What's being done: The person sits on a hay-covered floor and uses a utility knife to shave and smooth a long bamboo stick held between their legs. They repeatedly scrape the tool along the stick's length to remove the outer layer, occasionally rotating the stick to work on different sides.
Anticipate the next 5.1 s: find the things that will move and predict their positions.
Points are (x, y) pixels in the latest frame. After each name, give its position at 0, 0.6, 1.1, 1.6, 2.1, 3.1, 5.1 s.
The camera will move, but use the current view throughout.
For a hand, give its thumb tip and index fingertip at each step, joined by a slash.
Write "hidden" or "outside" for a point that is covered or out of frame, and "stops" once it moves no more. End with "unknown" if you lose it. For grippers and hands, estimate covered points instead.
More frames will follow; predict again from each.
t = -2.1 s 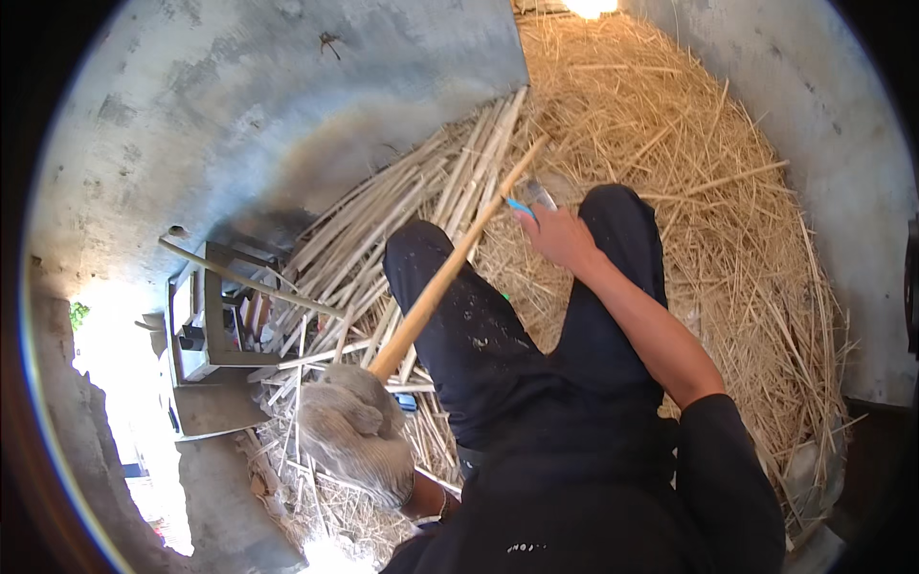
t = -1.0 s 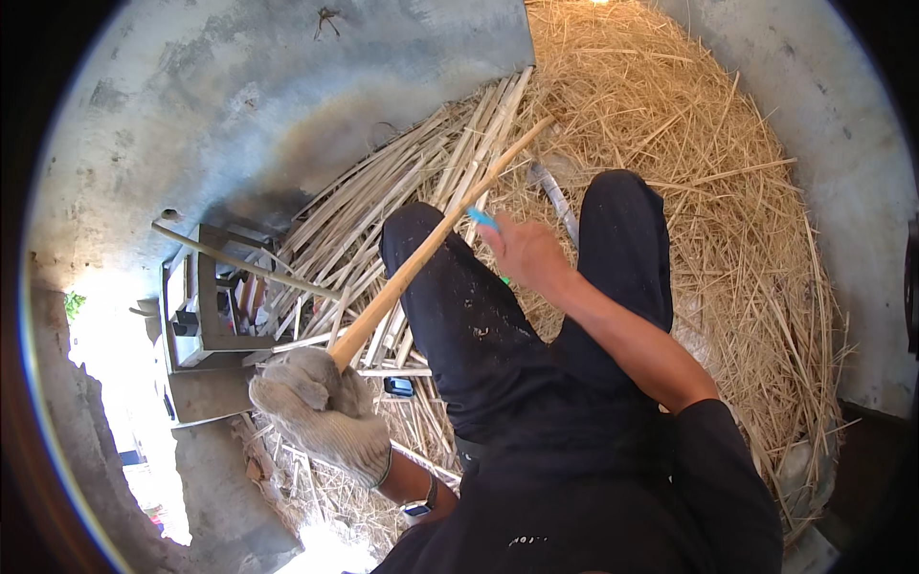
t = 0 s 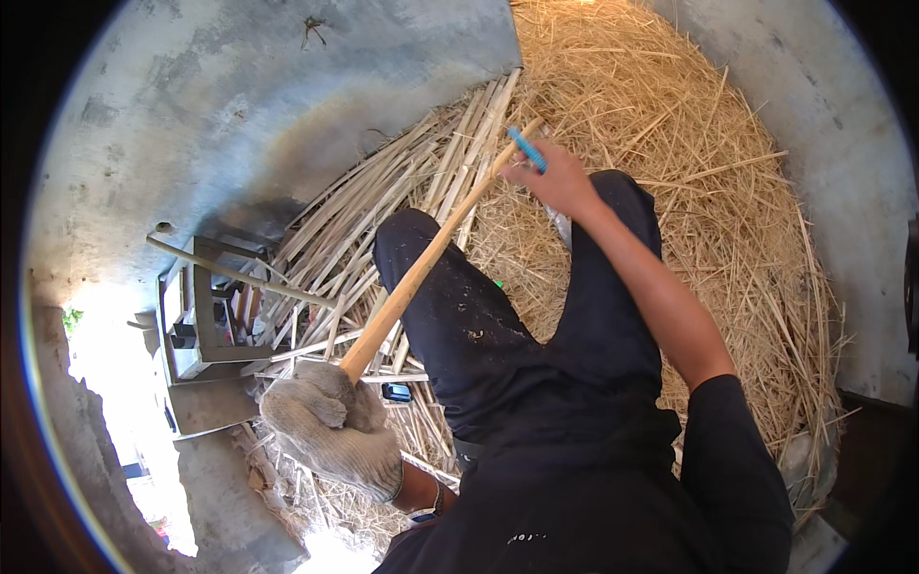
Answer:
long bamboo stick: (438, 244) (439, 245) (451, 250) (447, 259) (451, 264) (458, 255) (504, 268)
blue utility knife: (528, 149) (584, 118) (513, 187) (474, 295) (484, 294) (479, 278) (535, 251)
left hand: (272, 395)/(315, 408) (277, 401)/(328, 422) (333, 399)/(364, 424) (358, 420)/(380, 412) (394, 461)/(415, 428) (380, 433)/(373, 397) (517, 498)/(488, 471)
right hand: (510, 162)/(527, 163) (564, 132)/(574, 135) (498, 200)/(506, 196) (472, 325)/(496, 312) (485, 319)/(505, 304) (480, 315)/(496, 300) (516, 227)/(505, 259)

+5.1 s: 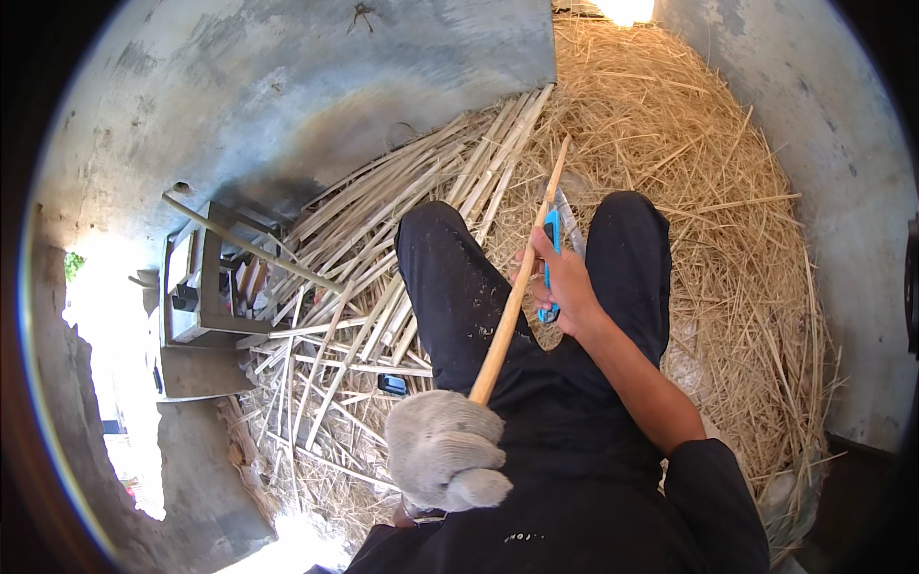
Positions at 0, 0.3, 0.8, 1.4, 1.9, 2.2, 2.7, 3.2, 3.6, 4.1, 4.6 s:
long bamboo stick: (526, 267) (538, 286) (598, 302) (559, 295) (561, 306) (558, 301) (551, 292) (527, 308) (514, 316) (504, 317) (481, 316)
blue utility knife: (551, 258) (563, 296) (636, 318) (613, 336) (574, 382) (574, 341) (553, 381) (532, 375) (514, 378) (496, 400) (506, 339)
left hand: (520, 487)/(493, 458) (555, 493)/(541, 470) (597, 508)/(607, 496) (560, 491)/(580, 476) (533, 490)/(556, 474) (538, 490)/(560, 472) (536, 483)/(544, 458) (515, 458)/(509, 441) (485, 475)/(469, 422) (448, 471)/(432, 411) (412, 449)/(394, 381)
right hand: (537, 233)/(522, 262) (539, 314)/(529, 285) (619, 310)/(602, 319) (594, 363)/(586, 345) (561, 394)/(562, 373) (556, 360)/(564, 354) (532, 395)/(540, 381) (510, 395)/(537, 388) (502, 391)/(533, 383) (485, 421)/(521, 408) (492, 366)/(524, 358)

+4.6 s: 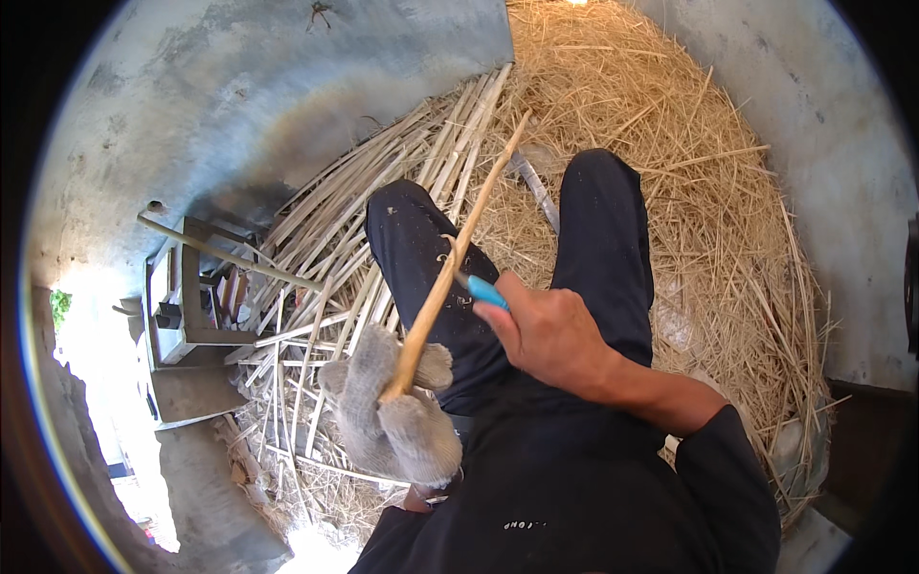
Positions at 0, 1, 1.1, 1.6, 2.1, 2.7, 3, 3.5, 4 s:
blue utility knife: (487, 293) (484, 313) (472, 331) (457, 320) (451, 318) (471, 309) (467, 295) (467, 294) (463, 315)
left hand: (396, 405)/(372, 336) (416, 408)/(382, 352) (416, 407)/(382, 362) (386, 406)/(370, 340) (374, 396)/(356, 336) (394, 408)/(368, 346) (376, 405)/(361, 348) (389, 405)/(349, 354) (369, 405)/(359, 342)
right hand: (475, 322)/(507, 311) (475, 330)/(501, 318) (469, 336)/(496, 323) (448, 341)/(484, 324) (455, 326)/(484, 313) (466, 309)/(497, 298) (454, 312)/(487, 300) (458, 304)/(489, 296) (457, 312)/(485, 300)

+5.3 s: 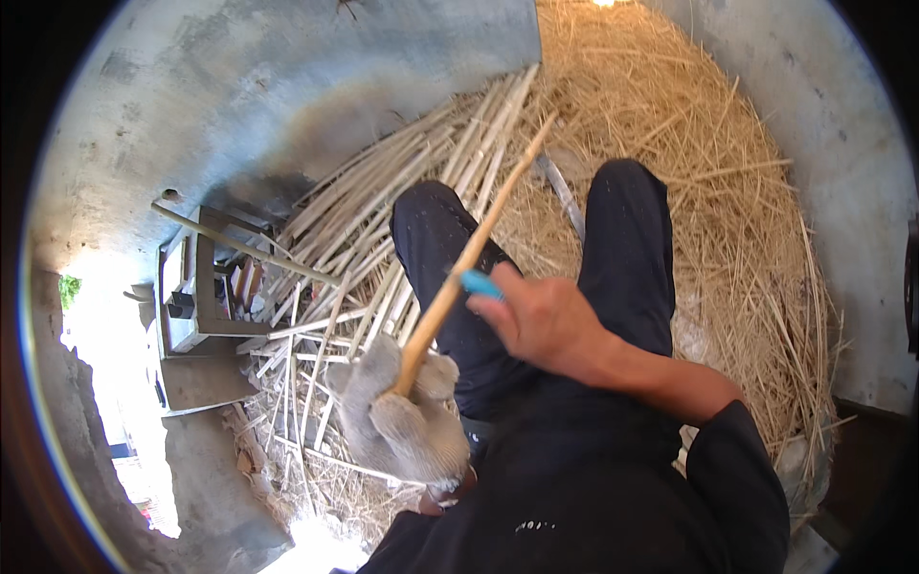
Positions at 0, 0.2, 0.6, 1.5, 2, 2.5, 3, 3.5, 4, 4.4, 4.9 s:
long bamboo stick: (470, 254) (473, 249) (476, 250) (479, 246) (474, 252) (489, 254) (489, 260) (493, 254) (484, 248) stops
blue utility knife: (481, 286) (523, 215) (498, 271) (482, 304) (549, 232) (484, 302) (503, 282) (510, 259) (466, 302) (508, 238) (478, 286)
left hand: (380, 391)/(363, 345) (381, 386)/(357, 343) (385, 387)/(363, 342) (372, 389)/(364, 341) (392, 391)/(372, 343) (398, 390)/(384, 338) (422, 401)/(393, 346) (421, 408)/(397, 345) (388, 388)/(369, 341) (380, 391)/(377, 341) (371, 382)/(361, 339)
right hand: (485, 293)/(508, 284) (501, 248)/(524, 247) (487, 293)/(513, 283) (473, 324)/(504, 312) (538, 246)/(555, 247) (484, 313)/(514, 303) (491, 323)/(526, 311) (500, 292)/(530, 287) (471, 314)/(504, 304) (489, 275)/(522, 271) (475, 295)/(504, 288)

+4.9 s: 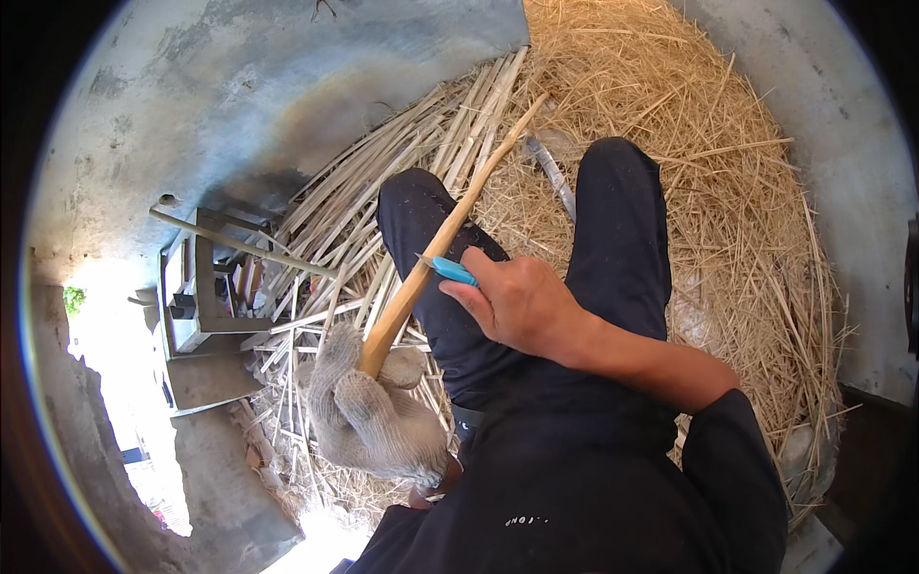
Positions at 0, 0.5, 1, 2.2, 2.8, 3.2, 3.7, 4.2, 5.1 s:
long bamboo stick: (445, 234) (416, 240) (450, 241) (456, 229) (438, 224) (446, 222) (436, 225) (458, 213) (437, 217)
blue utility knife: (454, 271) (498, 201) (473, 261) (496, 212) (464, 233) (500, 195) (481, 197) (519, 160) (494, 242)
left hand: (333, 370)/(331, 328) (301, 357)/(310, 324) (372, 372)/(364, 329) (367, 388)/(357, 347) (337, 379)/(331, 328) (332, 379)/(338, 325) (315, 366)/(316, 328) (343, 368)/(337, 331) (297, 351)/(321, 321)
right hand: (450, 280)/(482, 272) (462, 232)/(480, 224) (484, 273)/(498, 263) (485, 242)/(505, 233) (471, 246)/(496, 243) (495, 210)/(514, 211) (489, 198)/(509, 196) (512, 174)/(532, 177) (484, 247)/(492, 248)

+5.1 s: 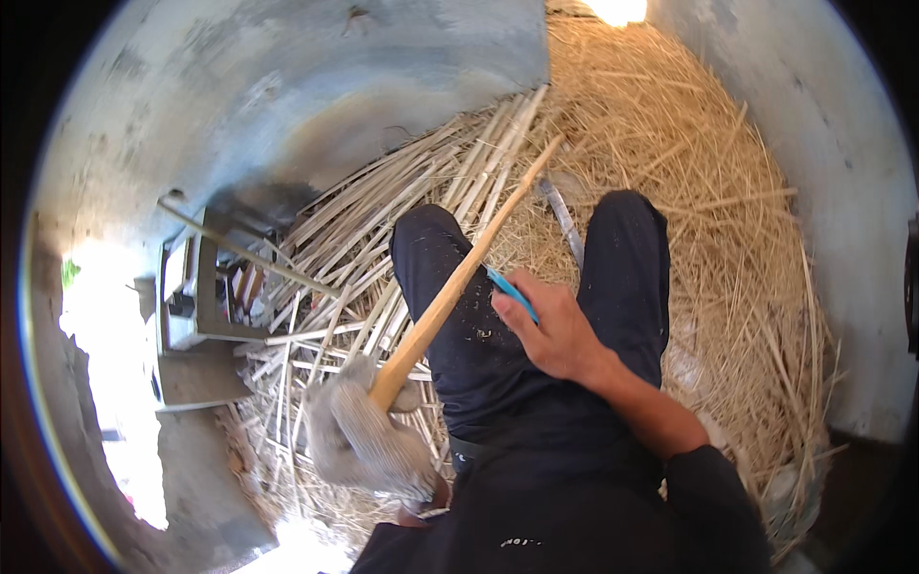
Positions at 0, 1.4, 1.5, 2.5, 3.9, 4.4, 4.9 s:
long bamboo stick: (465, 270) (492, 294) (494, 294) (514, 312) (478, 299) (447, 298) (464, 309)
blue utility knife: (511, 293) (541, 365) (541, 366) (503, 366) (473, 345) (554, 231) (474, 326)
left hand: (318, 389)/(340, 359) (486, 430)/(375, 385) (486, 431)/(380, 386) (496, 434)/(424, 394) (414, 408)/(358, 375) (385, 383)/(344, 350) (412, 413)/(369, 379)
right hand: (502, 298)/(507, 297) (532, 388)/(529, 356) (530, 390)/(527, 358) (498, 403)/(528, 386) (473, 362)/(494, 346) (557, 244)/(569, 241) (479, 360)/(500, 352)

